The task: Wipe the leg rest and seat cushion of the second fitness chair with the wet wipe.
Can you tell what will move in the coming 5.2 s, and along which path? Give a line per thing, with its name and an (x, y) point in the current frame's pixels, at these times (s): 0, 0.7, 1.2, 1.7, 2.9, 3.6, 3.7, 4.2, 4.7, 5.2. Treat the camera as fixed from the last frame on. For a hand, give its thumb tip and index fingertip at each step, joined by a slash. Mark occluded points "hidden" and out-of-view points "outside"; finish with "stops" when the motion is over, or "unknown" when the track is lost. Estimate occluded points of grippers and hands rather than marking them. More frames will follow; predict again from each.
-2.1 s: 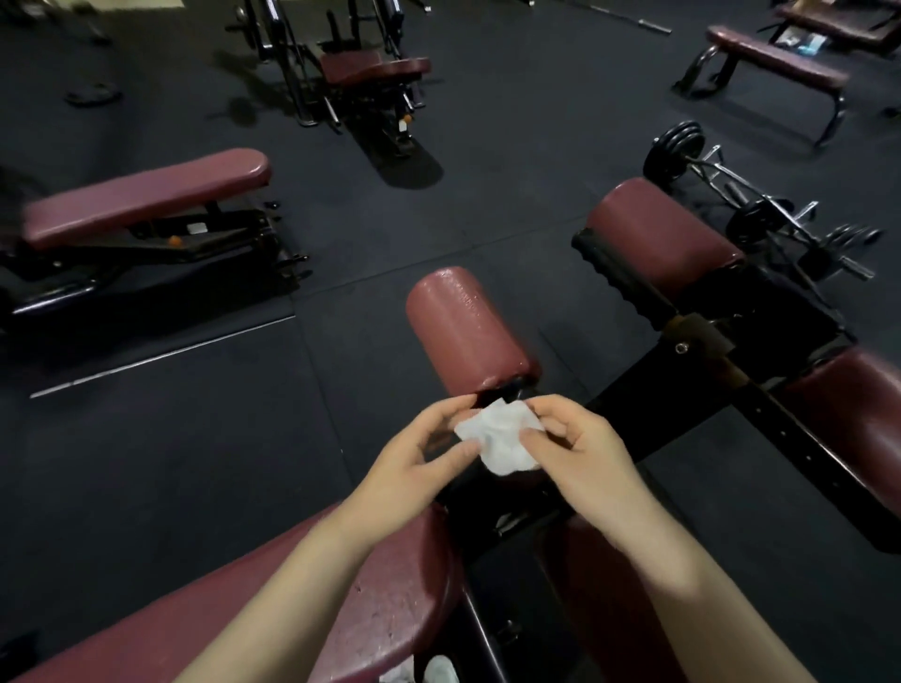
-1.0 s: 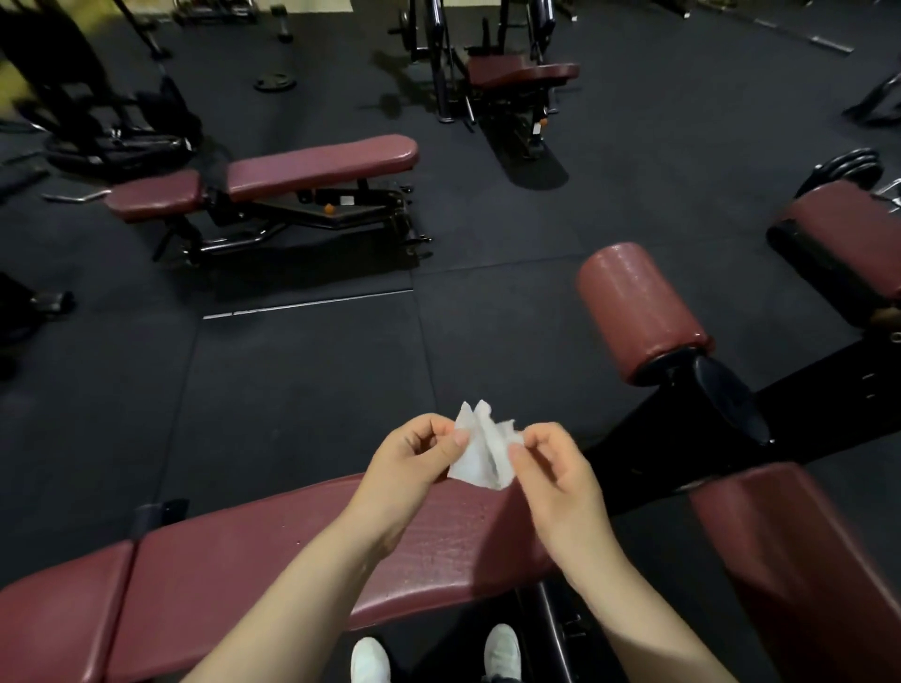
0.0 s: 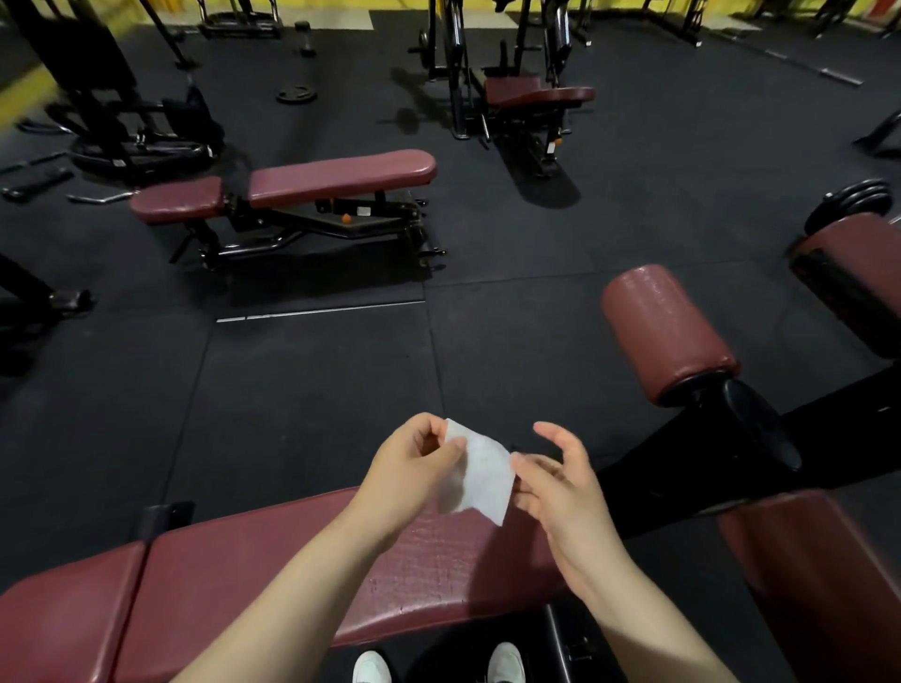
white wet wipe: (479, 473) (497, 465) (504, 507) (551, 472) (364, 496) (387, 499) (343, 532) (533, 493) (476, 508) (344, 578)
left hand: (460, 436)/(453, 449) (481, 449)/(482, 450) (477, 486)/(471, 478) (436, 556)/(434, 531) (328, 613)/(324, 577) (340, 612)/(336, 576) (334, 623)/(331, 585) (338, 630)/(333, 590) (337, 636)/(337, 596) (310, 649)/(322, 605)
right hand: (512, 457)/(528, 424) (516, 468)/(517, 462) (510, 497)/(508, 492) (561, 466)/(556, 470) (373, 504)/(355, 494) (385, 519)/(382, 508) (348, 548)/(333, 539) (521, 521)/(519, 498) (484, 526)/(466, 509) (350, 603)/(340, 589)

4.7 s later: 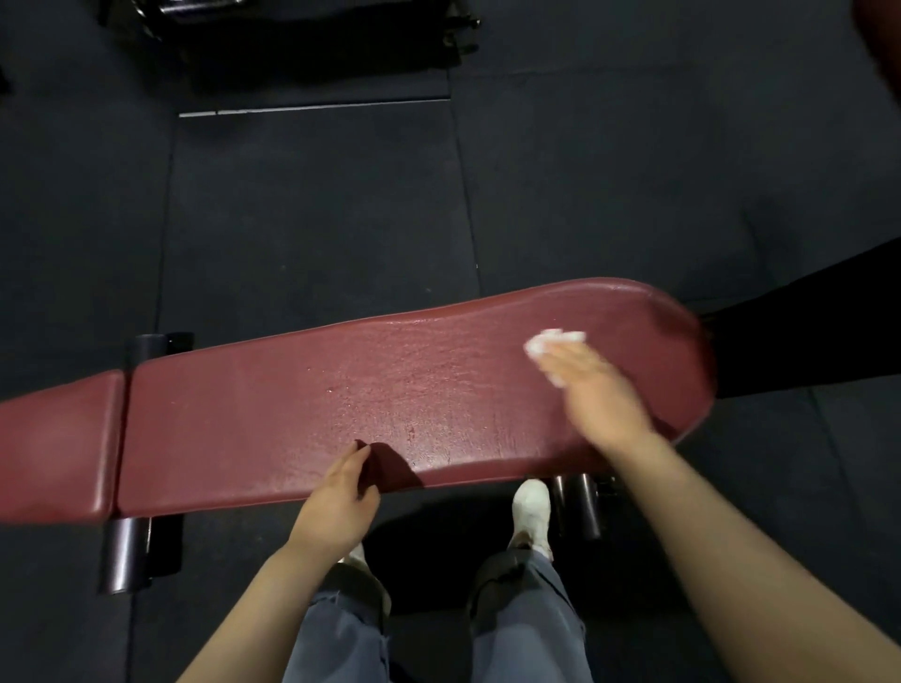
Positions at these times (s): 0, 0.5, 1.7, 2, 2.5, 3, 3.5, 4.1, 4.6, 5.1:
white wet wipe: (555, 349) (374, 425) (575, 413) (398, 452) (613, 434) (422, 464) (577, 465) (719, 328) (706, 404) (604, 273)
left hand: (369, 487)/(365, 444) (337, 499)/(347, 452) (349, 515)/(348, 464) (352, 522)/(350, 465) (372, 512)/(371, 459) (387, 504)/(385, 450) (456, 487)/(462, 430) (531, 433)/(531, 375) stops
right hand: (566, 373)/(539, 350) (384, 454)/(370, 437) (567, 457)/(556, 421) (416, 490)/(396, 482) (606, 482)/(588, 446) (436, 499)/(413, 495) (611, 503)/(566, 490) (742, 343)/(723, 306) (703, 446)/(698, 400) (627, 276)/(607, 258)

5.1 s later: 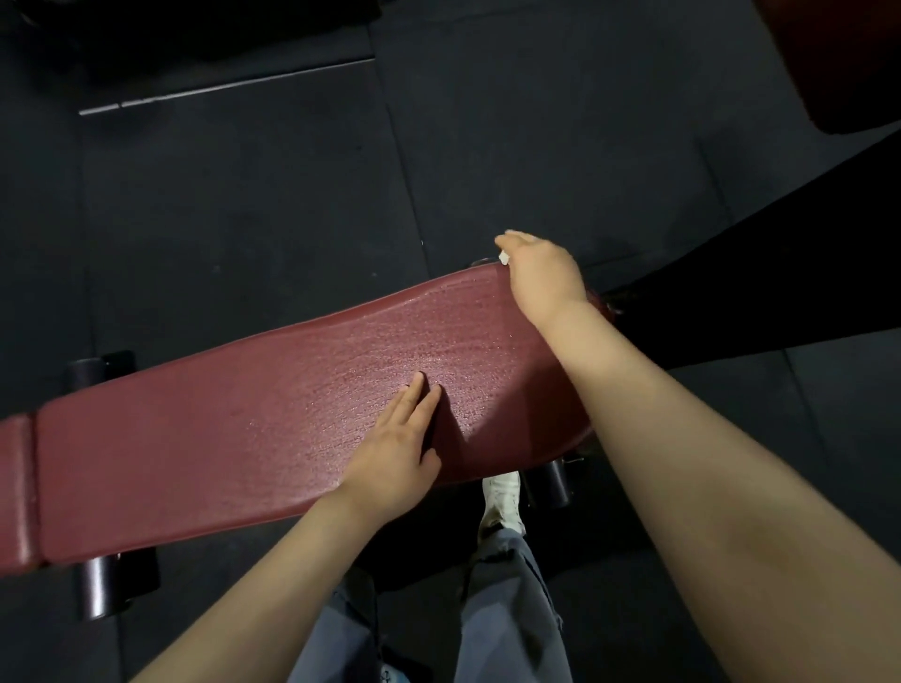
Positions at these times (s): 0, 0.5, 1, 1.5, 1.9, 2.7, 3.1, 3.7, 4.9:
white wet wipe: (504, 256) (564, 400) (482, 339) (509, 415) (454, 376) (445, 307) (459, 465) (420, 440) (333, 324)
left hand: (430, 448)/(434, 378) (429, 449)/(434, 379) (428, 449)/(433, 380) (429, 448)/(432, 381) (429, 446)/(433, 380) (389, 461)/(390, 403) (374, 471)/(374, 412) (350, 486)/(350, 425) (318, 499)/(300, 450)
right hand: (526, 258)/(507, 238) (543, 440)/(544, 404) (495, 303)/(490, 303) (565, 450)/(544, 440) (478, 366)/(450, 351) (466, 311)/(467, 309) (490, 463)/(473, 460) (457, 425)/(442, 433) (349, 329)/(349, 321)

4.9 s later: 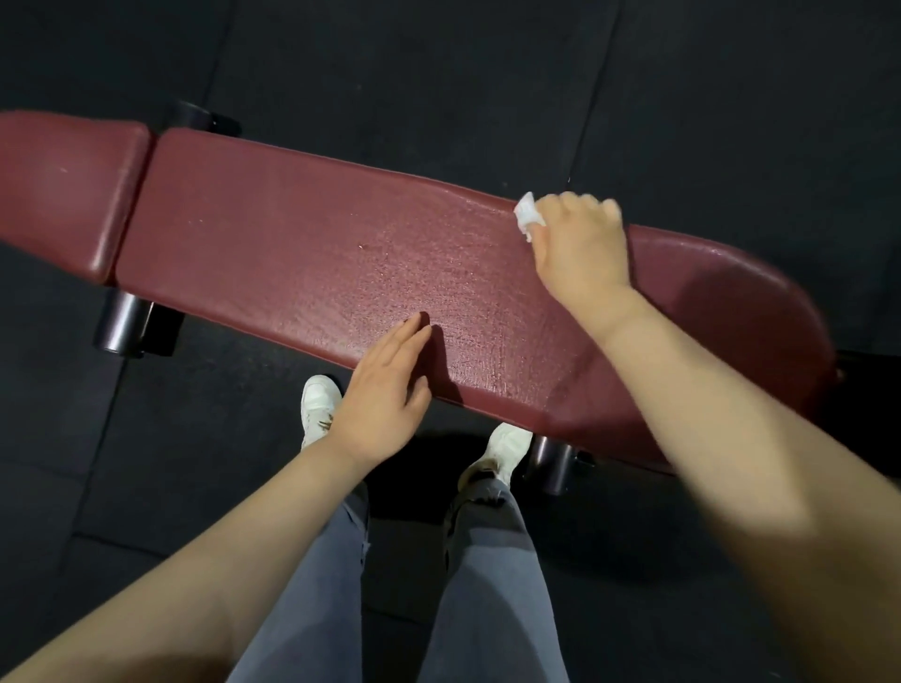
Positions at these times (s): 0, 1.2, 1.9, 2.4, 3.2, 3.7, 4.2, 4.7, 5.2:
white wet wipe: (529, 215) (444, 222) (402, 228) (333, 348) (301, 316) (247, 288) (180, 261) (184, 284) (377, 181)
left hand: (420, 379)/(426, 323) (345, 378)/(349, 323) (312, 372)/(313, 315) (245, 338)/(260, 282) (283, 286)/(307, 268) (234, 245)/(250, 260) (163, 240)/(173, 247) (160, 251)/(177, 237) (141, 246)/(159, 228)
right hand: (543, 231)/(546, 222) (460, 235)/(455, 221) (415, 241)/(416, 236) (335, 353)/(334, 341) (314, 304)/(307, 286) (248, 277)/(246, 277) (196, 281)/(195, 279) (195, 297)/(188, 262) (387, 190)/(404, 164)

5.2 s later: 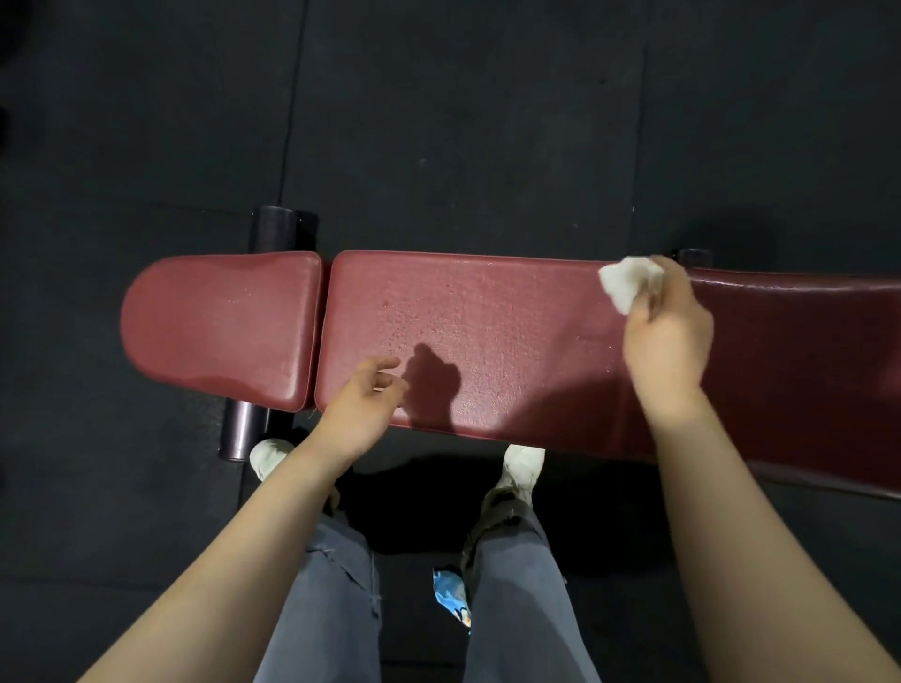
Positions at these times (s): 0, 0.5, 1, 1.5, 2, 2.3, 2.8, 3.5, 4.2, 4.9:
white wet wipe: (631, 283) (405, 267) (629, 291) (364, 317) (447, 294) (368, 326) (366, 337) (346, 362) (369, 371) (360, 404)
left hand: (399, 381)/(402, 358) (326, 382)/(332, 354) (318, 424)/(314, 372) (314, 430)/(315, 374) (320, 430)/(314, 373) (307, 427)/(314, 374) (302, 415)/(309, 374) (307, 444)/(306, 395) (322, 457)/(319, 409) (307, 455)/(305, 402)
right hand: (653, 292)/(658, 265) (399, 291)/(393, 272) (644, 337)/(637, 305) (367, 349)/(351, 335) (429, 321)/(429, 307) (374, 354)/(357, 346) (358, 373)/(349, 363) (351, 399)/(331, 381) (379, 419)/(358, 408) (374, 440)/(361, 437)

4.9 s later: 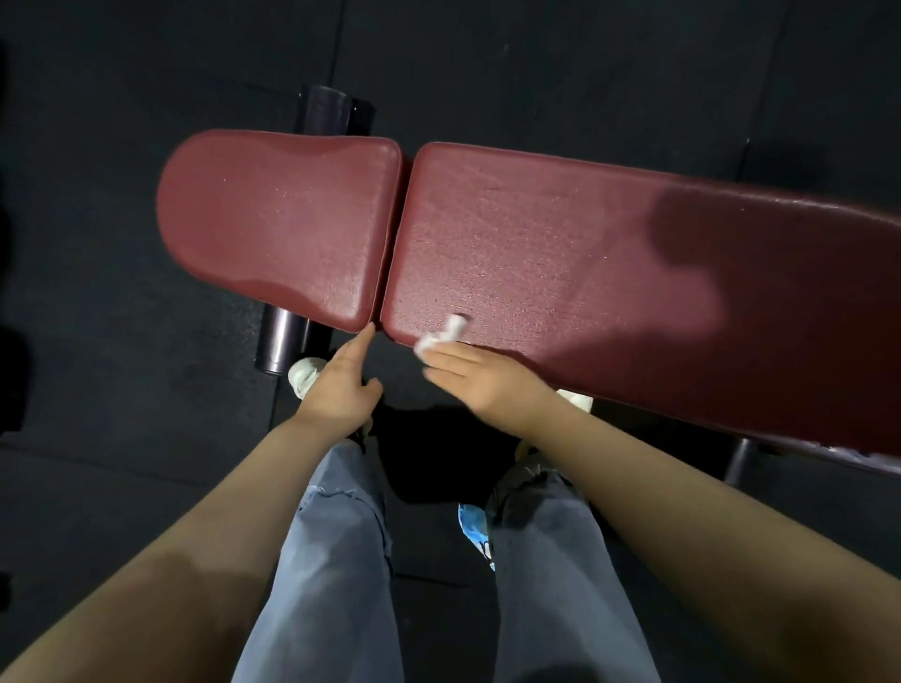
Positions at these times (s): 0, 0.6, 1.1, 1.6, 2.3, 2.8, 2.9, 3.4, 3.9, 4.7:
white wet wipe: (441, 335) (553, 370) (707, 401) (762, 246) (729, 189) (663, 296) (696, 198) (623, 281) (564, 405) (583, 159)
left hand: (370, 384)/(368, 325) (387, 389)/(381, 326) (490, 373)/(492, 302) (556, 373)/(575, 302) (544, 374)/(572, 305) (547, 372)/(571, 305) (546, 373)/(569, 306) (538, 378)/(558, 312) (501, 375)/(513, 309) (455, 369)/(462, 302)
right hand: (455, 379)/(437, 373) (588, 419)/(552, 404) (726, 460)/(690, 424) (786, 245)/(782, 235) (764, 190)/(752, 174) (690, 289)/(677, 280) (737, 194)/(727, 185) (646, 278)/(643, 274) (600, 415)/(589, 416) (602, 158)/(602, 153)

